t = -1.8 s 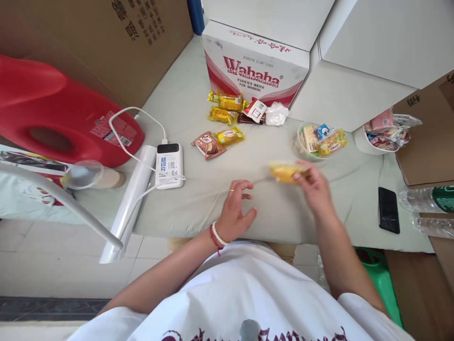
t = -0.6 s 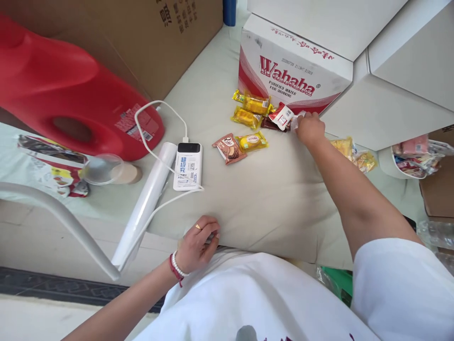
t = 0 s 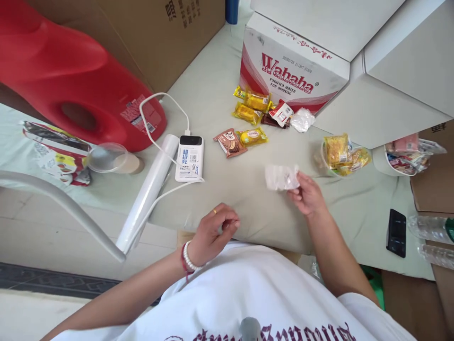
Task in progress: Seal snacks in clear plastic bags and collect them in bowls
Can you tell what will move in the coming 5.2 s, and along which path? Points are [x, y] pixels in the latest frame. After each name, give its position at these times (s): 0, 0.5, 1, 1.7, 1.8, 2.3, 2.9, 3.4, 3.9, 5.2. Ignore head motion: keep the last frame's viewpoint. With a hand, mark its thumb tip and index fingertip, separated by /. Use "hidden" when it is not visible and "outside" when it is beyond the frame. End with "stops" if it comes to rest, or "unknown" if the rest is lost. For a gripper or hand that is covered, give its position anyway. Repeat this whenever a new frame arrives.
clear plastic bag: [282, 177] [281, 205] [274, 210] [288, 183] [286, 185] [288, 194] [301, 218] [300, 219] [300, 211] [287, 205]
left hand: [237, 222]/[238, 226] [273, 205]/[267, 208] [267, 198]/[260, 203] [257, 194]/[251, 198] [271, 203]/[265, 207] [291, 206]/[281, 207] [285, 206]/[275, 207] [288, 201]/[278, 204] [277, 198]/[271, 200] [273, 204]/[270, 194]
right hand: [294, 175]/[292, 177] [290, 200]/[291, 204] [276, 207]/[277, 202] [303, 209]/[301, 212] [302, 211]/[300, 215] [307, 222]/[311, 211] [297, 210]/[291, 212] [296, 211]/[292, 213] [307, 212]/[305, 214] [290, 212]/[289, 210]

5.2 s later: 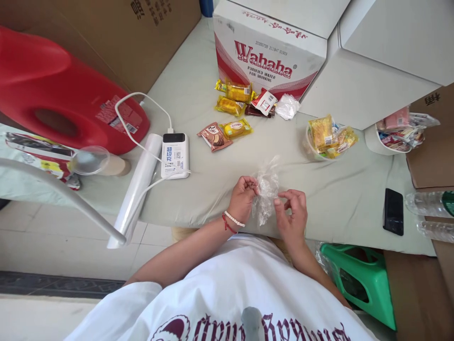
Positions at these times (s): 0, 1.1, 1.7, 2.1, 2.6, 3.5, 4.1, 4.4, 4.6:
clear plastic bag: [267, 189] [253, 189] [254, 189] [258, 189] [252, 188] [252, 188] [247, 193] [248, 185] [248, 177]
yellow snack cake packet: [237, 128] [237, 128] [237, 128] [237, 128] [231, 127] [299, 170] [246, 186] stops
left hand: [259, 193]/[256, 183] [224, 173]/[219, 180] [219, 171]/[215, 172] [242, 194]/[244, 176] [241, 200]/[240, 178] [233, 191]/[229, 171] [215, 226]/[219, 207] [206, 200]/[211, 200] [214, 176]/[212, 180]
right hand: [275, 198]/[275, 197] [291, 181]/[291, 185] [282, 192]/[286, 196] [292, 201]/[295, 203] [246, 132]/[237, 120] [306, 174]/[301, 167] [263, 221]/[259, 208] [276, 211]/[271, 212] [281, 183]/[279, 185]

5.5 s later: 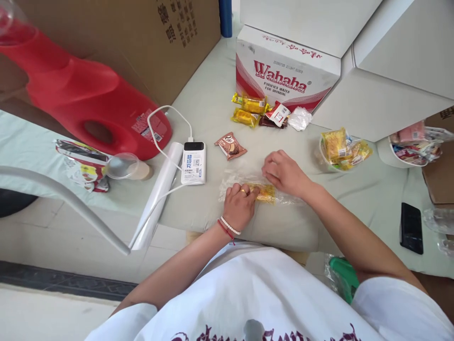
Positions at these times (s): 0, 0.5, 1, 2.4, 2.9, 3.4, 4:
clear plastic bag: [261, 191] [264, 194] [271, 192] [292, 182] [323, 162] [346, 146] hidden
yellow snack cake packet: [261, 192] [258, 194] [259, 192] [290, 182] [320, 162] [344, 147] [340, 160]
left hand: [253, 196]/[259, 190] [231, 206]/[237, 201] [247, 195]/[240, 204] [269, 219]/[270, 189] [236, 219]/[237, 212] [237, 221]/[242, 214] [310, 186]/[302, 194]
right hand: [265, 175]/[263, 177] [267, 207]/[253, 198] [260, 211]/[253, 199] [299, 191]/[299, 180] unknown

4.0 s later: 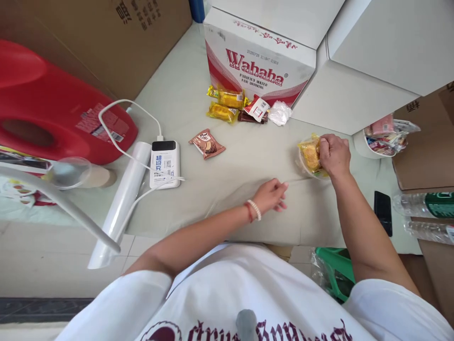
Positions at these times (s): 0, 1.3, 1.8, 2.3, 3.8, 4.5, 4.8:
yellow snack cake packet: [319, 154] [326, 134] stops
clear plastic bag: hidden [282, 113] [274, 113] [280, 133] [252, 211] [276, 207] [272, 201]
left hand: [290, 182]/[283, 191] [267, 195]/[266, 200] [212, 222]/[218, 225] [213, 217]/[220, 219] [259, 221]/[244, 218] [231, 216]/[217, 216] [235, 200]/[235, 201]

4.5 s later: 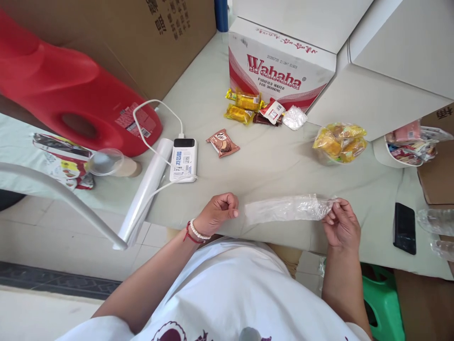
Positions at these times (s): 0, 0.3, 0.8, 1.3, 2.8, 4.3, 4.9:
clear plastic bag: [287, 208] [283, 202] [307, 201] [287, 191] [267, 191] [277, 204] [271, 196]
left hand: [243, 212]/[228, 212] [246, 197]/[246, 199] [297, 201]/[291, 199] [272, 190]/[270, 198] [257, 164]/[255, 168] [275, 195]/[270, 199] [267, 191]/[263, 191]
right hand: [333, 204]/[335, 203] [331, 203]/[333, 201] [328, 216]/[326, 217] [300, 197]/[290, 200] [280, 194]/[284, 201] [292, 187]/[293, 195] [264, 203]/[267, 197]

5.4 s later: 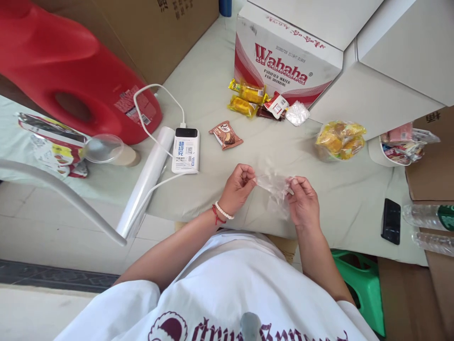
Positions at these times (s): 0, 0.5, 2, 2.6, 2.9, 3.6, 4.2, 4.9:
clear plastic bag: [274, 188] [264, 175] [260, 183] [260, 183] [267, 192] [262, 192] stops
red and white snack packet: [277, 105] [277, 105] [277, 105] [277, 105] [277, 105] [277, 105] [276, 103] [266, 193]
left hand: [259, 179]/[251, 175] [236, 178]/[234, 168] [243, 205]/[242, 177] [244, 216]/[242, 178] [242, 216]/[243, 177] [236, 219]/[237, 177] [235, 221]/[237, 178] [233, 218]/[236, 182]
right hand: [293, 180]/[292, 183] [295, 179]/[295, 183] [293, 209]/[289, 212] [273, 183]/[268, 187] [306, 241]/[296, 240] [286, 162]/[287, 155] [272, 110]/[281, 92] [272, 200]/[258, 187]

